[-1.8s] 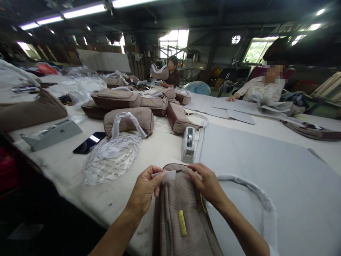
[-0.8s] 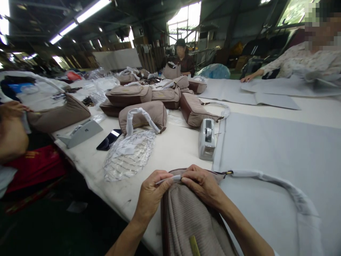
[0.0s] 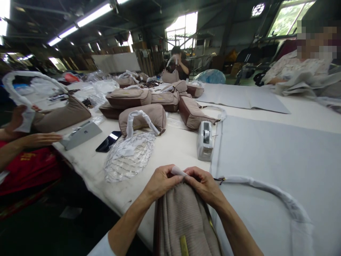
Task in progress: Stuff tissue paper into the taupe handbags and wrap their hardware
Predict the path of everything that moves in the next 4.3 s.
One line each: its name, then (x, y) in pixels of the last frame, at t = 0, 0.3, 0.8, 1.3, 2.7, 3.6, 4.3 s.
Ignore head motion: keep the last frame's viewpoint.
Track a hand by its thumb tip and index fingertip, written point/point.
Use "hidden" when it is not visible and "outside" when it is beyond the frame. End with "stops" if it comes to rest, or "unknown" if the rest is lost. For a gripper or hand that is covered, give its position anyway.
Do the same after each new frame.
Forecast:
taupe handbag: (184, 217) (184, 216) (183, 216) (183, 219) (185, 202) stops
small white tissue strip: (178, 171) (174, 173) (175, 174) (174, 179) (174, 182) (175, 180) (174, 179)
left hand: (183, 177)/(183, 175) (181, 172)/(179, 176) (178, 176)/(180, 176) (174, 181)/(178, 181) (173, 182)/(174, 186) (173, 180)/(175, 182) (173, 178)/(175, 181)
right hand: (185, 176)/(185, 179) (182, 173)/(182, 177) (181, 176)/(182, 180) (182, 180)/(180, 182) (207, 148)/(205, 150) unknown

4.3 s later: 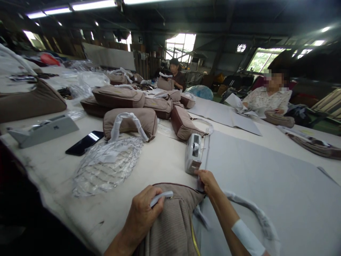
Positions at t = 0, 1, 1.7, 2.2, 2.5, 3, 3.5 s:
taupe handbag: (170, 222) (161, 232) (164, 236) (164, 246) (162, 249) outside (161, 255)
small white tissue strip: (162, 197) (164, 194) (164, 198) (158, 202) (154, 202) (160, 198) hidden
left hand: (161, 196)/(163, 200) (161, 203)/(163, 206) (159, 201)/(161, 203) (158, 201)/(158, 206) (158, 200)/(155, 206) (161, 196)/(153, 201) (156, 193)/(154, 202)
right hand: (195, 169)/(199, 173) (160, 193)/(168, 203) (165, 208)/(172, 195) (162, 207)/(170, 198) (158, 207)/(167, 198) (159, 202)/(157, 196) (161, 200)/(159, 201)

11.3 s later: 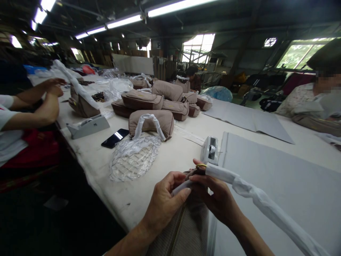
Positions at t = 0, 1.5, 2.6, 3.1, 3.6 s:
taupe handbag: (186, 224) (184, 220) (174, 235) (176, 232) (174, 229)
left hand: (188, 187)/(188, 181) (177, 192)/(183, 195) (184, 191)/(184, 194) (185, 189)/(185, 193) (181, 190)/(183, 191)
right hand: (197, 187)/(191, 181) (189, 186)/(181, 181) unknown

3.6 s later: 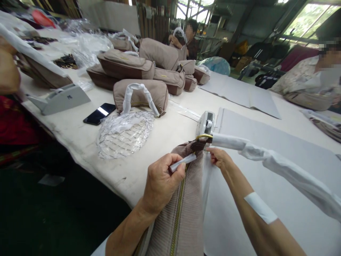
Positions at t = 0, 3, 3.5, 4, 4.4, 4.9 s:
taupe handbag: (178, 210) (178, 178) (178, 178) (178, 178) (178, 178) (176, 202)
small white tissue strip: hidden hidden hidden (134, 139) (163, 170) (175, 166)
left hand: (180, 164)/(181, 165) (126, 128)/(123, 126) (126, 130)/(124, 128) (125, 144)/(128, 144) (158, 160)/(165, 159) (178, 166)/(178, 169)

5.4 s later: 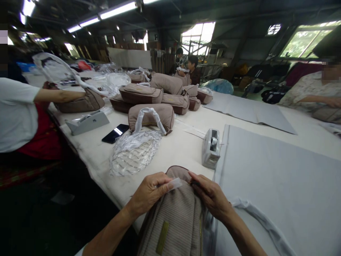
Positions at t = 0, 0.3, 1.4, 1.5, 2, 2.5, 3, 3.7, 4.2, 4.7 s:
small white tissue strip: (174, 183) (173, 181) (178, 178) (174, 176) (177, 171) (174, 170) (174, 167) (171, 171) (171, 178) (172, 179)
left hand: (175, 183)/(179, 187) (173, 182)/(176, 182) (184, 180)/(186, 180) (183, 182)/(184, 173) (186, 175)/(186, 169) (179, 174)/(179, 173) (179, 171)/(179, 172) (175, 175)/(176, 176) (170, 180)/(174, 180) (171, 181)/(176, 183)
right hand: (194, 184)/(187, 174) (190, 183)/(183, 177) (183, 181)/(179, 180) (182, 179)/(178, 180) (185, 176)/(181, 179) (181, 176)/(181, 181) (179, 174)/(179, 179) (177, 177)/(178, 183) (180, 182)/(177, 180) (177, 180)/(177, 185)

